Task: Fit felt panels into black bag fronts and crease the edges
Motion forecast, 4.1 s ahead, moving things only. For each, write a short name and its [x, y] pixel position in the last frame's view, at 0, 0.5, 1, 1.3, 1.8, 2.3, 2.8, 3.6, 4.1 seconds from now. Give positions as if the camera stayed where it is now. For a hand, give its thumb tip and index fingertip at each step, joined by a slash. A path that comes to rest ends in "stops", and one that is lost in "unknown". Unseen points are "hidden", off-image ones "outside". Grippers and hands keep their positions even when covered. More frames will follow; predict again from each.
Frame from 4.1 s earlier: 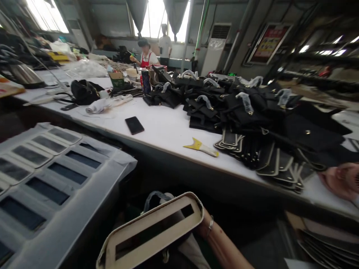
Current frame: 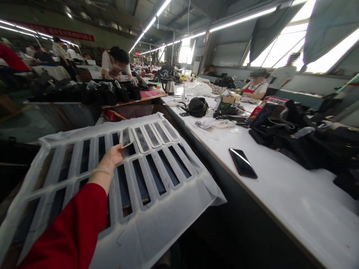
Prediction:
cream-edged grey felt panel with black lining: [127, 139] [120, 106] [245, 197] hidden hidden hidden outside outside outside
left hand: [122, 140]/[125, 141] [118, 112]/[122, 112] outside unknown

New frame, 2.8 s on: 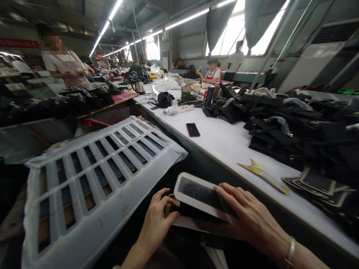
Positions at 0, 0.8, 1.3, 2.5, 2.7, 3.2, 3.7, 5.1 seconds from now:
black bag body with cream-rimmed base: [196, 228] [189, 228] [187, 235] [178, 232] [178, 237] [173, 235] [170, 232] [200, 238]
cream-edged grey felt panel with black lining: [202, 197] [196, 205] [196, 214] [204, 212] [204, 211] [207, 211] [209, 214] [211, 215]
left hand: [176, 211]/[176, 208] [156, 199]/[167, 198] [164, 198]/[175, 201] [163, 198]/[175, 197] [162, 201]/[172, 197] [163, 199]/[173, 195] [164, 199]/[174, 195] [163, 201]/[177, 202]
right hand: [227, 216]/[215, 188] [221, 227]/[201, 197] [222, 243]/[197, 205] [188, 239]/[174, 216] [184, 236]/[171, 217] [173, 230]/[172, 223] [169, 232]/[165, 212] [167, 243]/[165, 203]

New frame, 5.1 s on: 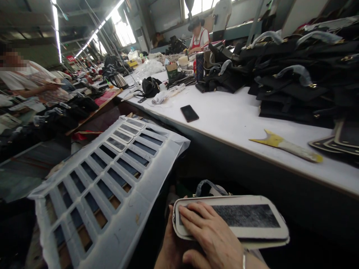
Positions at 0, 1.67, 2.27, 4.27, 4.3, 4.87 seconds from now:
black bag body with cream-rimmed base: [224, 245] [187, 250] [191, 247] [236, 205] [236, 205] [227, 208]
cream-edged grey felt panel with black lining: [231, 217] [232, 218] [234, 217] [234, 209] [235, 209] [226, 213]
left hand: [172, 207]/[188, 204] [176, 210]/[188, 202] [178, 209]/[182, 198] [291, 247]/[287, 225] [292, 247]/[287, 225] [289, 263]/[285, 225]
right hand: [185, 266]/[173, 215] [185, 260]/[175, 215] [181, 258]/[175, 216] [261, 197]/[250, 204] [261, 197]/[250, 204] [269, 191]/[240, 194]

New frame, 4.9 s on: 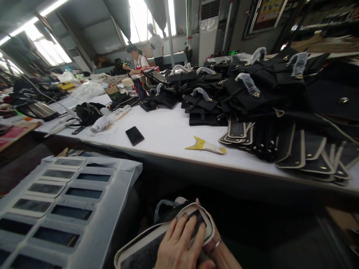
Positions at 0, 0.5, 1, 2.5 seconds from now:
black bag body with cream-rimmed base: [165, 235] [164, 241] [154, 244] [177, 247]
cream-edged grey felt panel with black lining: [164, 243] [161, 248] [155, 254] [171, 244]
left hand: [212, 264]/[205, 225] outside/[202, 225] outside/[201, 231] [188, 213]/[198, 208]
right hand: [198, 195]/[179, 209] [201, 203]/[195, 207] [172, 216]/[178, 222] [200, 216]/[200, 221]

